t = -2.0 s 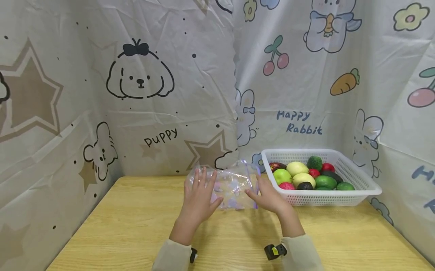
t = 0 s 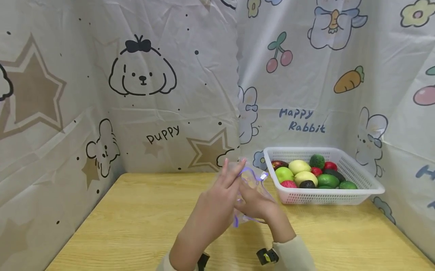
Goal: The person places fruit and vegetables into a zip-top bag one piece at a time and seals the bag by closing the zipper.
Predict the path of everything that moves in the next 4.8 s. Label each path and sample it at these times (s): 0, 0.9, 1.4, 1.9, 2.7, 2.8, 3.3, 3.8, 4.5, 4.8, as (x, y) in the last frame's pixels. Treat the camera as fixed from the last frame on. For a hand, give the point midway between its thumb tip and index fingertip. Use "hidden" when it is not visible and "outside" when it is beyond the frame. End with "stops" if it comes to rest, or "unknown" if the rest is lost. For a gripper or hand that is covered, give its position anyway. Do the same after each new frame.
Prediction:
clear zip-top bag with purple zipper: (241, 199) (218, 189) (222, 189) (224, 184) (230, 177) (231, 176) (232, 179) stops
black avocado: (307, 185) (307, 185) (307, 185) (302, 185) (256, 165) (253, 169) (252, 175) (240, 182) (221, 192) (212, 197)
left hand: (228, 185) (213, 174) (222, 186) (219, 176) (227, 169) (228, 170) (231, 167) (229, 162) (226, 164) (227, 164)
right hand: (226, 184) (229, 194) (294, 181) (297, 178) (251, 165) (246, 168) (245, 173) (250, 177) (255, 172) (283, 169)

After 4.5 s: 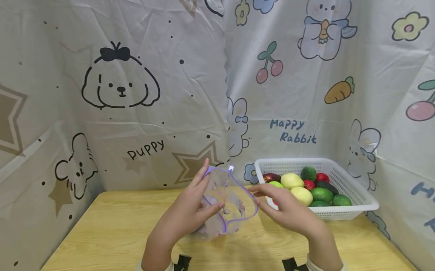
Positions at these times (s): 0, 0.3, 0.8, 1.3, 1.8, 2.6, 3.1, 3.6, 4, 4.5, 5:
clear zip-top bag with purple zipper: (223, 205) (223, 207) (223, 208) (225, 210) (223, 205) (219, 205) (221, 206) (230, 198) (240, 186) (234, 198) (229, 201)
black avocado: (209, 224) (199, 231) (200, 229) (201, 228) (200, 229) (198, 229) (199, 230) (214, 227) (243, 216) (236, 231) (225, 235)
wrinkled red fruit: (283, 203) (283, 203) (280, 200) (279, 198) (281, 195) (241, 183) (218, 220) (227, 209) (242, 193) (235, 209) (225, 210)
left hand: (216, 186) (216, 187) (208, 190) (213, 212) (216, 200) (212, 195) (213, 195) (218, 200) (215, 194) (214, 191) (213, 190)
right hand: (248, 193) (277, 185) (273, 197) (274, 195) (276, 193) (239, 179) (237, 189) (243, 177) (248, 168) (242, 174) (241, 177)

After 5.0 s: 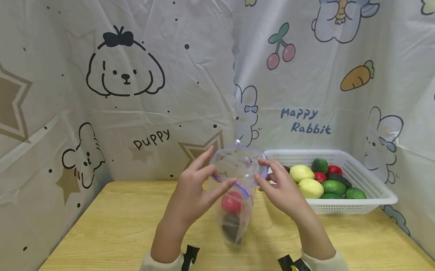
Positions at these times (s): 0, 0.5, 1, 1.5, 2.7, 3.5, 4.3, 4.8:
clear zip-top bag with purple zipper: (237, 193) (234, 194) (232, 193) (234, 194) (234, 194) (232, 194) (230, 195) (230, 200)
black avocado: (232, 227) (230, 229) (216, 223) stops
wrinkled red fruit: (232, 202) (230, 202) (222, 193) (221, 194) (222, 195) (221, 195) (221, 194) (226, 196)
pale yellow pear: (311, 189) (311, 189) (311, 189) (304, 187) (301, 183) (298, 155) (279, 170) (249, 186)
left hand: (219, 181) (204, 164) (222, 174) (228, 183) (226, 180) (223, 180) (224, 180) (227, 182)
right hand: (249, 168) (249, 171) (264, 167) (291, 184) (290, 171) (295, 154) (273, 154) (233, 180)

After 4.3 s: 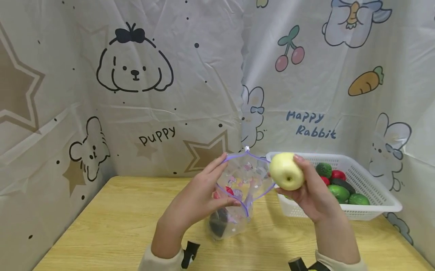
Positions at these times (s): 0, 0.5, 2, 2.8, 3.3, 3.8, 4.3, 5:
clear zip-top bag with purple zipper: (235, 194) (236, 199) (237, 200) (232, 199) (230, 201) (230, 197) (232, 195) (223, 197)
black avocado: (218, 222) (220, 224) (218, 226) (221, 233) (218, 232) (224, 227) (225, 231) (205, 230)
wrinkled red fruit: (227, 193) (232, 195) (228, 196) (227, 200) (223, 196) (228, 187) (226, 187) (215, 187)
pale yellow pear: (287, 172) (257, 186) (245, 202) (243, 223) (229, 211) (226, 206) (226, 207) (215, 209)
left hand: (230, 179) (233, 182) (222, 168) (211, 163) (214, 172) (214, 168) (209, 164) (204, 160)
right hand: (280, 155) (239, 180) (256, 184) unknown

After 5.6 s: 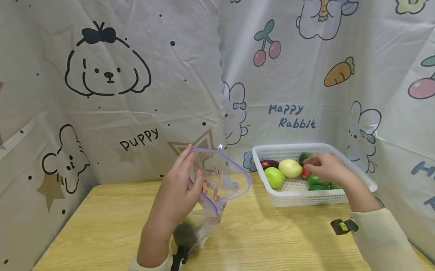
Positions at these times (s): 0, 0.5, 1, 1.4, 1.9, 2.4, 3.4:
clear zip-top bag with purple zipper: (209, 197) (209, 198) (205, 199) (203, 201) (202, 205) (192, 207) (193, 208)
black avocado: (186, 236) (185, 235) (182, 236) (180, 237) (180, 238) stops
wrinkled red fruit: (203, 188) (200, 188) (196, 190) (195, 189) (193, 192) (191, 194) (191, 195)
pale yellow pear: (196, 218) (195, 218) (192, 217) (190, 216) (189, 219) (185, 216) (184, 216)
dark green lime: (318, 188) (306, 180) (295, 171) (285, 164) (226, 162) (212, 182) (197, 211)
left hand: (195, 160) (195, 158) (190, 159) (188, 162) (192, 168) (182, 174) (177, 172)
right hand: (295, 166) (303, 187) (291, 184) (274, 163) (224, 155) (206, 177) (220, 175)

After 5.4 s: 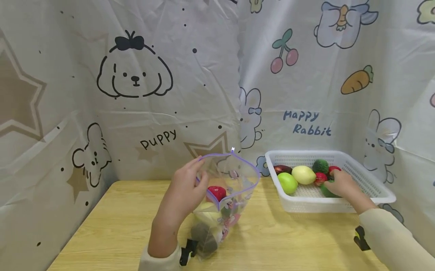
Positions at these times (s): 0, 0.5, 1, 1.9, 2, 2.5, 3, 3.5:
large green oval fruit: (329, 190) (323, 189) (318, 189) (265, 159) (253, 164) (231, 179) (217, 213) (218, 214)

